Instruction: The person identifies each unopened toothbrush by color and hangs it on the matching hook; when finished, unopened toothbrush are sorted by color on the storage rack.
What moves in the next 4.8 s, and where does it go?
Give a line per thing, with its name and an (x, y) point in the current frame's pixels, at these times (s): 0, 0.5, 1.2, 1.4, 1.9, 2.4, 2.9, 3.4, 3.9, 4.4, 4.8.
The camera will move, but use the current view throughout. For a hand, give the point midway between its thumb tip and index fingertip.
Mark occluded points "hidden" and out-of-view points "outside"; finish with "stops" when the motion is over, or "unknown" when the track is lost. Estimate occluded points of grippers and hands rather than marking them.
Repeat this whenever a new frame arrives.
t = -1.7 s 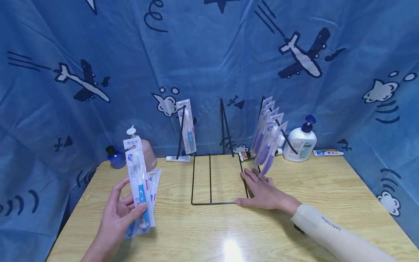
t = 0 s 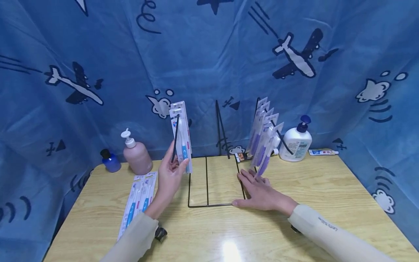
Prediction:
packaged blue toothbrush: (131, 206) (131, 206) (131, 206) (131, 206) (128, 209) (122, 215) (132, 196) (146, 187) (163, 191) (176, 187) (178, 165)
left hand: (184, 148) (181, 148) (151, 167) (143, 177) (132, 197) (133, 201) (137, 187) (151, 183) (167, 193) (178, 189) (179, 169)

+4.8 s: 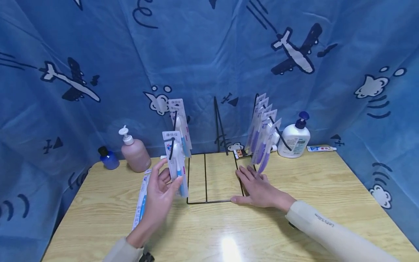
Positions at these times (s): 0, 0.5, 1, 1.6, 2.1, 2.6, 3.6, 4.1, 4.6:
packaged blue toothbrush: (175, 162) (177, 140) stops
packaged blue toothbrush: (142, 199) (142, 199) (142, 199) (142, 199) (142, 202) (148, 202) (150, 188) (150, 184) (168, 188)
left hand: (177, 166) (178, 144) (178, 141) (156, 156) (142, 183) (150, 194) (156, 186) (159, 188) (175, 192)

